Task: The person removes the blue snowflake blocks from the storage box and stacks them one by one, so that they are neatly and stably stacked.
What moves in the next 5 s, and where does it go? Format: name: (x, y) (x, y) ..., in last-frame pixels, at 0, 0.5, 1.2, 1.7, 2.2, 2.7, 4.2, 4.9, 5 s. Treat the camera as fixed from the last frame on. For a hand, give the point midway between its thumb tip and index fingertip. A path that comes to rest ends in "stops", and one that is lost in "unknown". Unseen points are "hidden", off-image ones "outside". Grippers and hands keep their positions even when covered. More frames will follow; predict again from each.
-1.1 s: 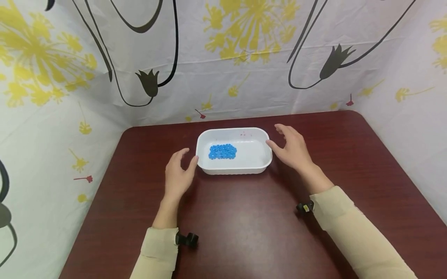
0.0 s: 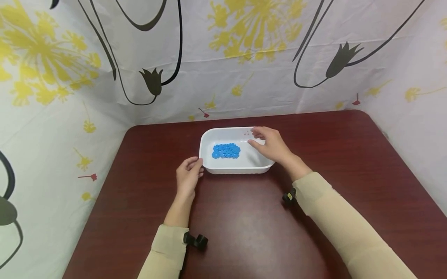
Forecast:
blue snowflake block: (236, 149) (236, 149) (236, 149) (236, 149) (236, 148) (238, 147) (249, 135) (270, 132) (273, 133)
right hand: (254, 136) (247, 137) (240, 139) (238, 145) (240, 148) (241, 147) (251, 137) (273, 134) (275, 134)

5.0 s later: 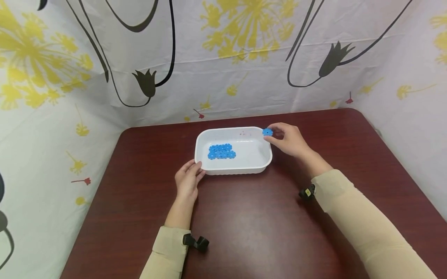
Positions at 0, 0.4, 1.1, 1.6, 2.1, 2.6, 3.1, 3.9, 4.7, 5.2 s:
blue snowflake block: (267, 133) (276, 133) (279, 145) (279, 148) stops
right hand: (270, 134) (279, 134) (282, 146) (284, 147) (275, 126) (259, 126) (248, 132) (235, 139) (234, 149) (235, 155)

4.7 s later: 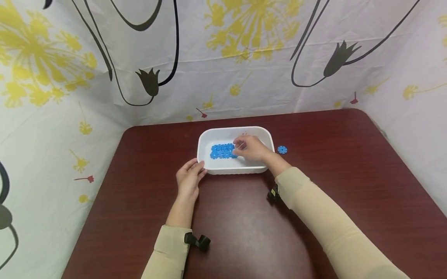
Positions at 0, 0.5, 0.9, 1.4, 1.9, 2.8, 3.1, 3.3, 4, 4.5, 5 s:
blue snowflake block: (233, 155) (234, 154) (235, 155) (236, 154) (235, 147) (255, 133) (265, 130) (271, 131) (281, 137) (283, 144) (283, 147)
right hand: (237, 149) (237, 155) (239, 156) (239, 155) (237, 150) (258, 134) (268, 132) (274, 132) (285, 138) (286, 145) (286, 149)

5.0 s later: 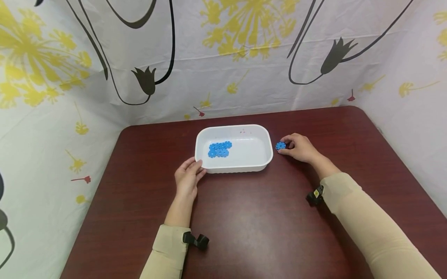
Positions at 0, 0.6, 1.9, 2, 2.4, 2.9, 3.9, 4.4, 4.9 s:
right hand: (284, 147) (284, 148) (273, 123) (270, 123) (258, 123) (246, 128) (232, 140) (233, 149) (236, 147)

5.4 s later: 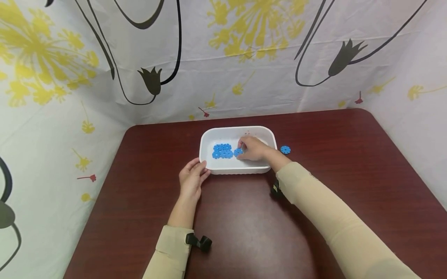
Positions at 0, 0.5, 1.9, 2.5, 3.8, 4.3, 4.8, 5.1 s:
blue snowflake block: (238, 153) (239, 151) (256, 134) (274, 132) (287, 146) stops
right hand: (243, 153) (241, 153) (259, 136) (276, 133) (289, 147) (289, 149) (288, 143) (284, 132)

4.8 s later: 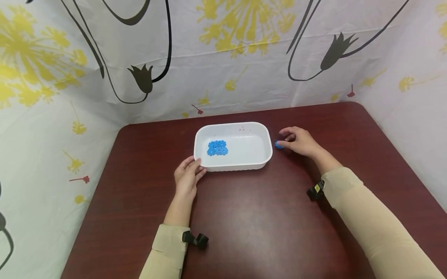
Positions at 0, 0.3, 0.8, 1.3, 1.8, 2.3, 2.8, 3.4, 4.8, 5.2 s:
blue snowflake block: (223, 151) (223, 151) (223, 151) (223, 151) (223, 151) (223, 151) (223, 151) (224, 151) (232, 142) (240, 137)
right hand: (282, 138) (278, 128) (262, 125) (247, 128) (236, 130) (227, 134) (228, 142) (227, 152) (235, 144) (243, 139)

